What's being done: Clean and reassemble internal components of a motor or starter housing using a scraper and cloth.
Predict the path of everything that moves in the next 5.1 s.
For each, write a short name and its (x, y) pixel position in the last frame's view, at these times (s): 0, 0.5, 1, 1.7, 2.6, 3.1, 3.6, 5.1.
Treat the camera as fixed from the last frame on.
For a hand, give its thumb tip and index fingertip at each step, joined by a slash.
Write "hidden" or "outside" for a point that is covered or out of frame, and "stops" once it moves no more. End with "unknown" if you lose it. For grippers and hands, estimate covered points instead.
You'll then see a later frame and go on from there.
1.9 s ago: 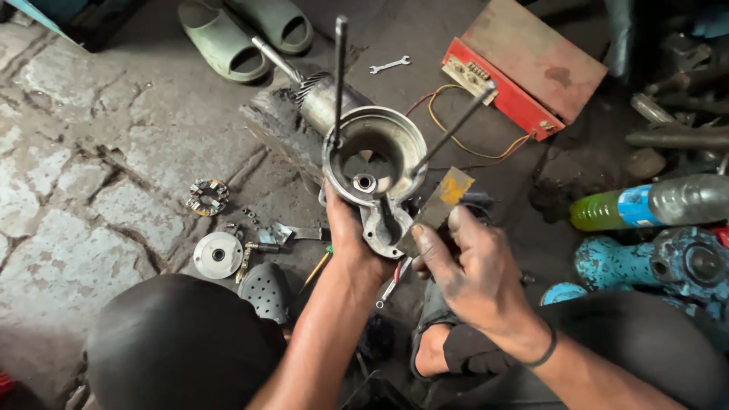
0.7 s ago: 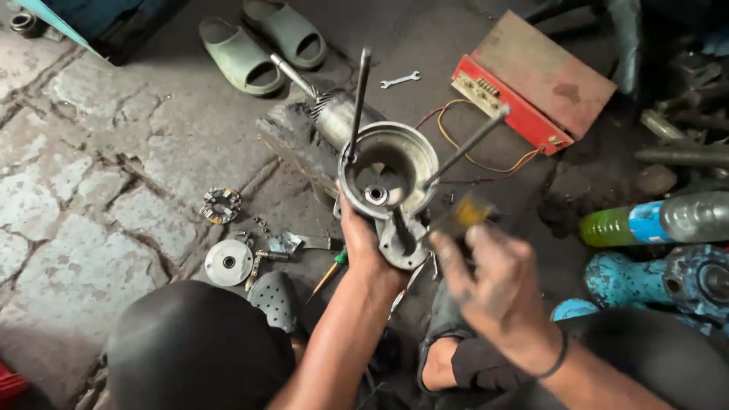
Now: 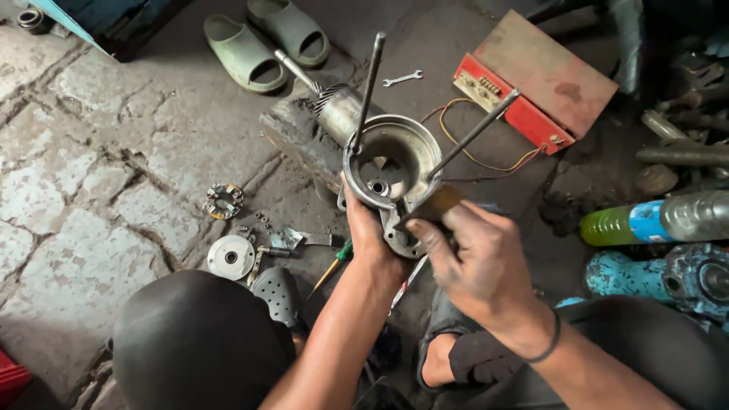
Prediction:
flat metal scraper blade with yellow patch: (429, 210) (405, 222) (407, 223) (480, 127) (475, 138) (479, 141) (479, 150) (476, 162)
left hand: (342, 171)/(397, 158) (340, 169)/(388, 157) (343, 170)/(390, 163) (397, 197)/(366, 184) (385, 197)/(357, 184) (389, 195)/(367, 185) (396, 189)/(364, 200) (368, 190)/(378, 205)
right hand: (417, 224)/(430, 221) (395, 227)/(404, 216) (396, 233)/(411, 233) (469, 148)/(470, 142) (449, 163)/(450, 162) (453, 165)/(456, 164) (456, 172)/(456, 170) (452, 179)/(449, 182)

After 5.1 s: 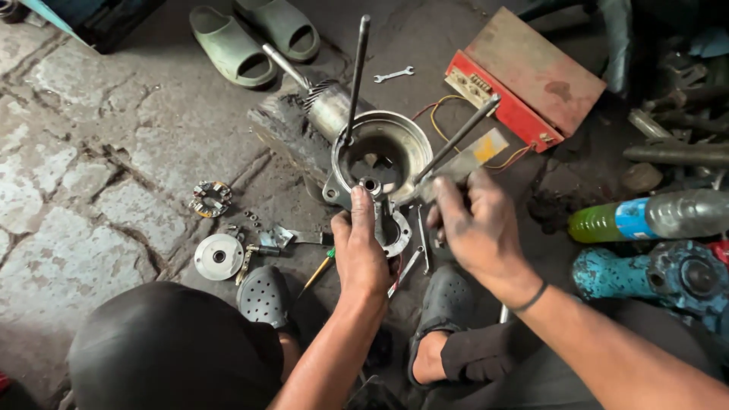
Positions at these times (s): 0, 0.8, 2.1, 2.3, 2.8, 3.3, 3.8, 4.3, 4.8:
flat metal scraper blade with yellow patch: (465, 164) (444, 180) (403, 224) (434, 206) (444, 181) (446, 179) (436, 192) (445, 177) (454, 172)
right hand: (441, 182)/(437, 185) (425, 193)/(426, 198) (413, 221)/(398, 203) (429, 227)/(433, 223) (438, 189)/(445, 186) (441, 188)/(459, 197) (432, 198)/(456, 209) (432, 192)/(451, 203) (441, 189)/(457, 200)

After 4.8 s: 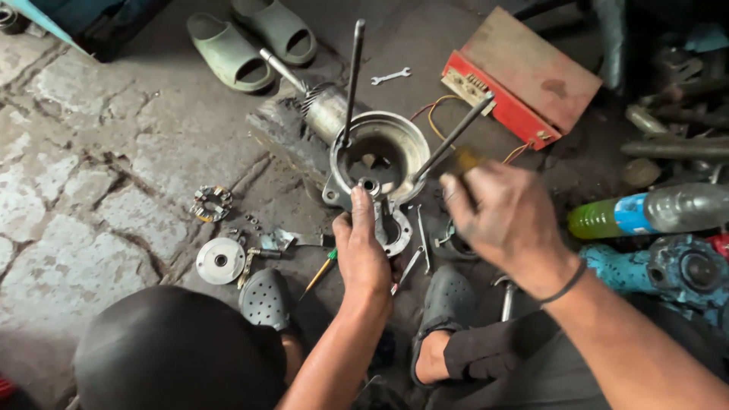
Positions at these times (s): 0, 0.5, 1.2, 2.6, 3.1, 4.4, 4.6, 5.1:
flat metal scraper blade with yellow patch: (456, 167) (444, 167) (450, 184) (439, 192) (441, 176) (431, 184) (440, 181) (443, 182)
right hand: (442, 184)/(459, 195) (436, 185)/(449, 188) (454, 188)/(445, 179) (463, 186)/(430, 177) (448, 184)/(445, 175) (449, 196)/(435, 176) (463, 189)/(441, 174) (438, 187)/(439, 180)

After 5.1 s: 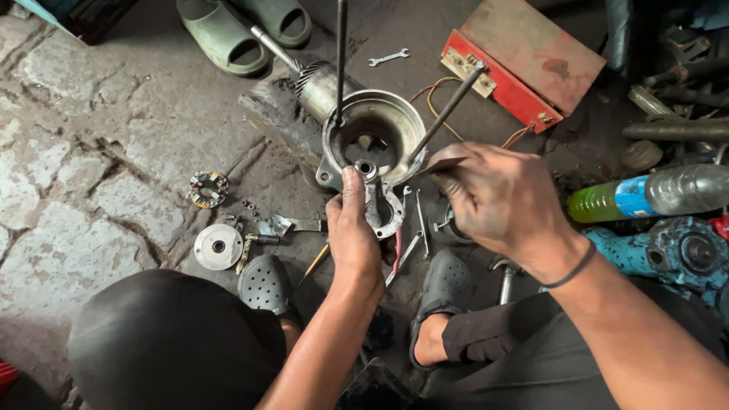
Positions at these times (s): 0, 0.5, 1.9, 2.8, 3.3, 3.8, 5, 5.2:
flat metal scraper blade with yellow patch: (439, 167) (433, 175) hidden (408, 261) stops
left hand: (345, 171)/(365, 186) (346, 170)/(365, 185) (395, 228)/(318, 160) (406, 220)/(344, 175) (397, 216)/(351, 176) (395, 218)/(348, 179) (400, 226)/(348, 192) (403, 210)/(354, 169)
right hand: (433, 173)/(434, 165) (466, 172)/(434, 164) (413, 195)/(407, 182) (406, 172)/(395, 184) (404, 182)/(391, 179) (402, 188)/(390, 180) (379, 273)/(387, 268) (402, 279)/(404, 281)

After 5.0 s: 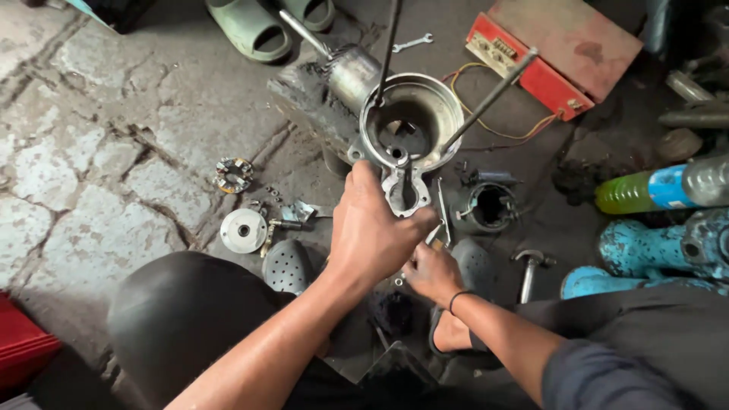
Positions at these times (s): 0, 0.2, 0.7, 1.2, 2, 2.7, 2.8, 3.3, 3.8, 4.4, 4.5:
metal starter housing with two long bolts: (408, 137) (406, 127) (390, 146) (389, 150) (388, 158) (383, 156) (385, 159) (383, 160) (382, 160) (385, 159) (378, 158)
flat metal scraper blade with yellow patch: (434, 250) (434, 250) (434, 250) (434, 250) (434, 250) (472, 169) (493, 108) (443, 138) (422, 126) (429, 116) (439, 106)
left hand: (430, 212)/(377, 177) (433, 196)/(384, 154) (394, 157)/(381, 165) (342, 134)/(363, 165) (342, 139)/(353, 163) (335, 142)/(347, 162) (334, 144)/(348, 165) (331, 147)/(347, 167) (333, 144)/(349, 164) (330, 146)/(347, 163) (325, 146)/(347, 159)
right hand: (405, 260)/(412, 256) (427, 268)/(429, 269) (420, 261)/(439, 253) (425, 263)/(430, 267) (425, 261)/(428, 266) (469, 164)/(468, 168) (489, 120)/(489, 124) (452, 139)/(452, 143) (428, 128)/(430, 123) (432, 123)/(430, 120) (440, 112)/(442, 109)

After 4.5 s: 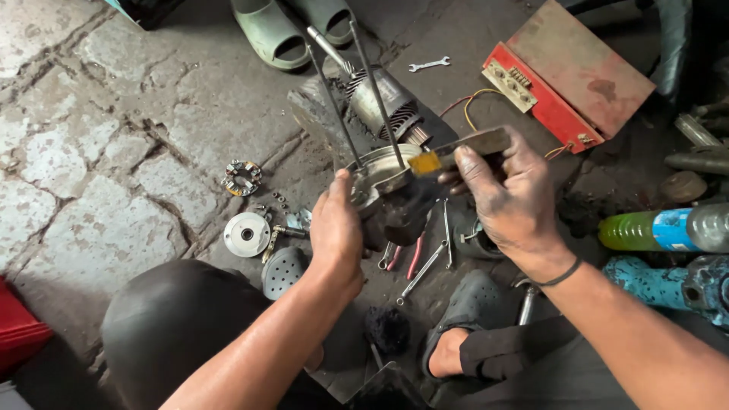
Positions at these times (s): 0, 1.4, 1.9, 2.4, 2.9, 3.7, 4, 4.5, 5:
flat metal scraper blade with yellow patch: (460, 153) (460, 158) (453, 167) (441, 184) (436, 184) (426, 194) (418, 203) (420, 226) (421, 224)
right hand: (459, 156)/(460, 153) (455, 161)/(456, 157) (447, 172)/(446, 166) (439, 180)/(443, 173) (431, 187)/(435, 176) (427, 200)/(429, 186) (446, 230)/(421, 207) (442, 246)/(423, 225) (443, 240)/(422, 219)

